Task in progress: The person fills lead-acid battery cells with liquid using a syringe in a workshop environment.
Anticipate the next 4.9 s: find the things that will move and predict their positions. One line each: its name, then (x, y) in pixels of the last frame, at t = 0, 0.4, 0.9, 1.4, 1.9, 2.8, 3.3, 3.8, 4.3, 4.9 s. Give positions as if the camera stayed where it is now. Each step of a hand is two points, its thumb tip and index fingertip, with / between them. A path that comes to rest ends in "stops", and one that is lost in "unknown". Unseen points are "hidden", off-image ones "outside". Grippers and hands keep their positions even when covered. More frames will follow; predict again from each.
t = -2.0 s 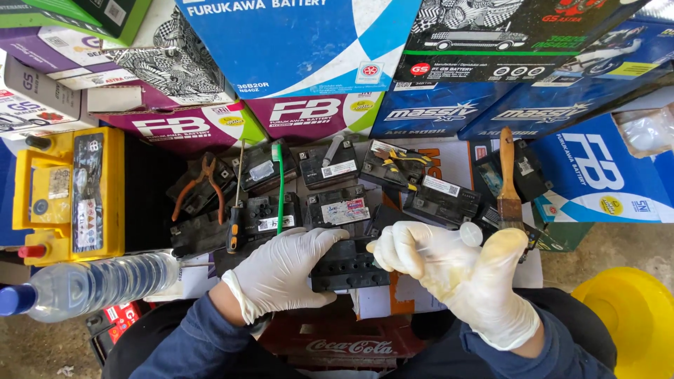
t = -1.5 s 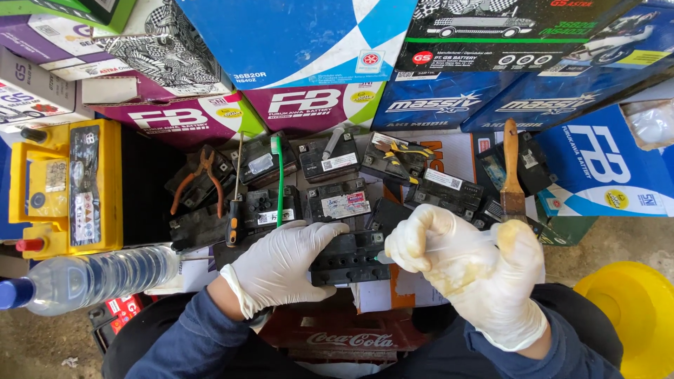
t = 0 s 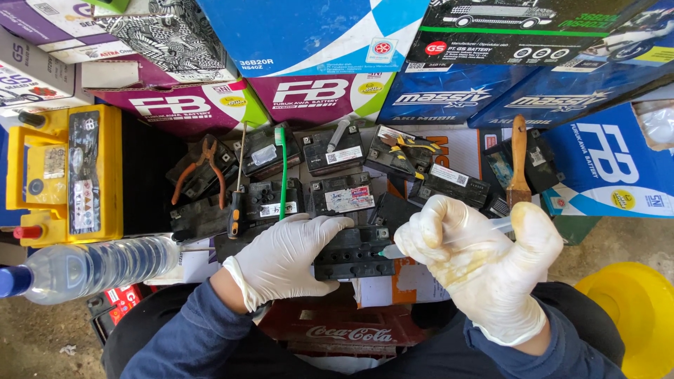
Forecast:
clear plastic syringe with green needle hub: (453, 237) (450, 237) (448, 236) (446, 236) (445, 235) (442, 236) stops
right hand: (521, 204)/(440, 247) (515, 204)/(438, 245) (508, 202)/(439, 244) (500, 202)/(439, 243) (498, 203)/(442, 243) (492, 206)/(443, 242) (492, 205)/(445, 241) (485, 205)/(444, 241) (481, 205)/(444, 243) (478, 207)/(443, 243)

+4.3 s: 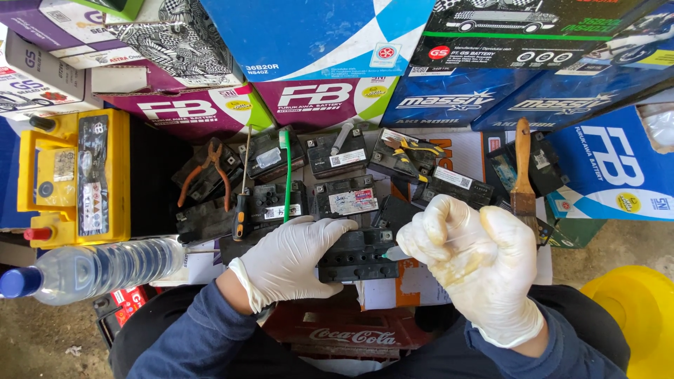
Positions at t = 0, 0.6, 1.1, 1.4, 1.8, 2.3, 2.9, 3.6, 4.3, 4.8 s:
clear plastic syringe with green needle hub: (444, 239) (443, 239) (437, 241) (426, 240) (428, 237) (438, 242) (443, 242) (441, 241) (414, 233) (412, 238)
right hand: (485, 209)/(447, 247) (481, 210)/(447, 246) (478, 215)/(418, 234) (419, 221)/(378, 215) (441, 217)/(383, 203) (513, 211)/(446, 262) (500, 218)/(453, 261) (490, 217)/(447, 258) (432, 230)/(407, 224) (434, 211)/(406, 224)

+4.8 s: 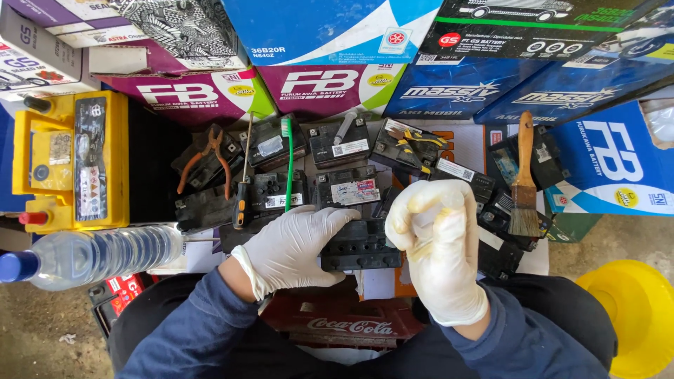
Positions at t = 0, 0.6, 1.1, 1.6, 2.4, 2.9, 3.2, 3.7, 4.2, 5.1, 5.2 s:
clear plastic syringe with green needle hub: (423, 224) (416, 214) (416, 210) (422, 215) (422, 215) (436, 208) (452, 222) (446, 211) (451, 220) (446, 230) (445, 231)
right hand: (448, 198)/(418, 211) (450, 186)/(409, 202) (446, 181)/(403, 192) (455, 193)/(429, 191) (458, 197)/(418, 186) (456, 199)/(415, 190) (493, 216)/(453, 154) (538, 202)/(440, 225) (548, 212)/(459, 247) (507, 207)/(455, 251) (507, 208)/(456, 250)

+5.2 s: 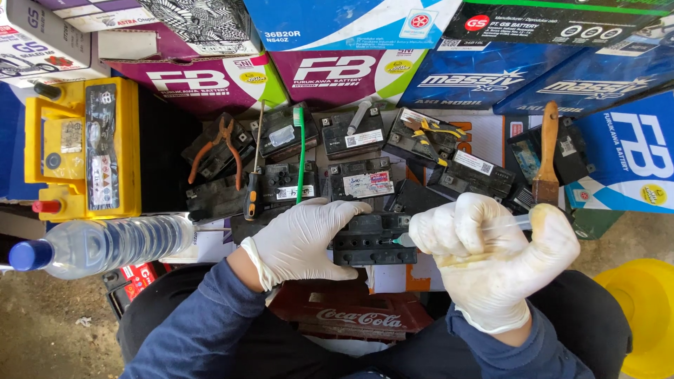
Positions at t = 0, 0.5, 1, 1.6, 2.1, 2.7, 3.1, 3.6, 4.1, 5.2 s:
clear plastic syringe with green needle hub: (472, 230) (469, 230) (469, 230) (467, 231) (466, 231) (464, 230) (467, 230) (466, 230) (459, 233) (457, 233)
right hand: (543, 207)/(482, 250) (539, 209)/(480, 249) (537, 208)/(483, 249) (533, 208)/(485, 247) (525, 214)/(481, 250) (521, 214)/(481, 246) (524, 211)/(485, 245) (521, 212)/(486, 245) (507, 218)/(477, 248) (503, 216)/(476, 247)

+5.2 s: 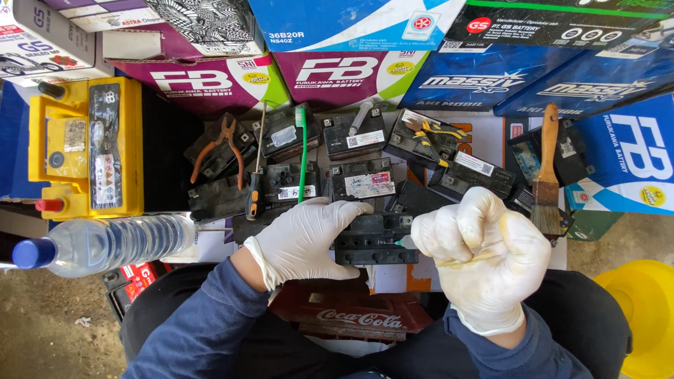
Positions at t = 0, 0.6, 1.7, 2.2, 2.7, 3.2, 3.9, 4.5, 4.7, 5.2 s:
right hand: (505, 216)/(478, 246) (499, 214)/(478, 247) (499, 213)/(480, 242) (496, 208)/(479, 242) (497, 214)/(482, 241) (488, 212)/(482, 241) (487, 215)/(481, 238) (490, 214)/(481, 236) (485, 216)/(480, 236) (478, 217)/(477, 234)

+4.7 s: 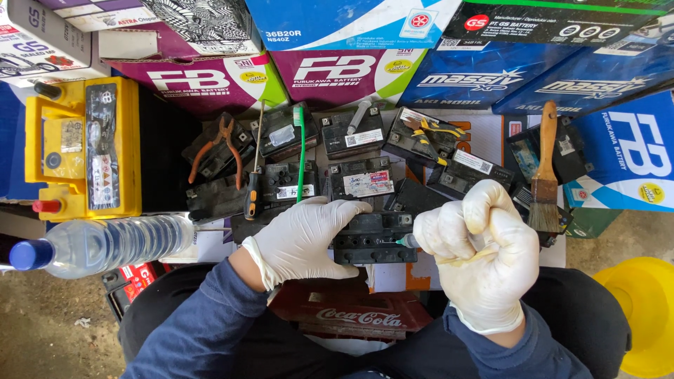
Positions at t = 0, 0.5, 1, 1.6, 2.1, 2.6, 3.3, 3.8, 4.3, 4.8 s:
clear plastic syringe with green needle hub: (454, 232) (453, 231) (458, 220) (482, 193) (476, 196) (453, 197) (443, 194) stops
left hand: (356, 273)/(371, 210) (357, 274)/(370, 209) (351, 280)/(366, 181) (349, 266)/(362, 209) stops
right hand: (484, 214)/(478, 234) (477, 215)/(476, 232) (502, 204)/(477, 206) (527, 180)/(502, 145) (514, 186)/(487, 159) (475, 179)/(447, 165) (464, 179)/(424, 167) (462, 179)/(435, 175) (464, 178)/(435, 176) (457, 169)/(429, 168)

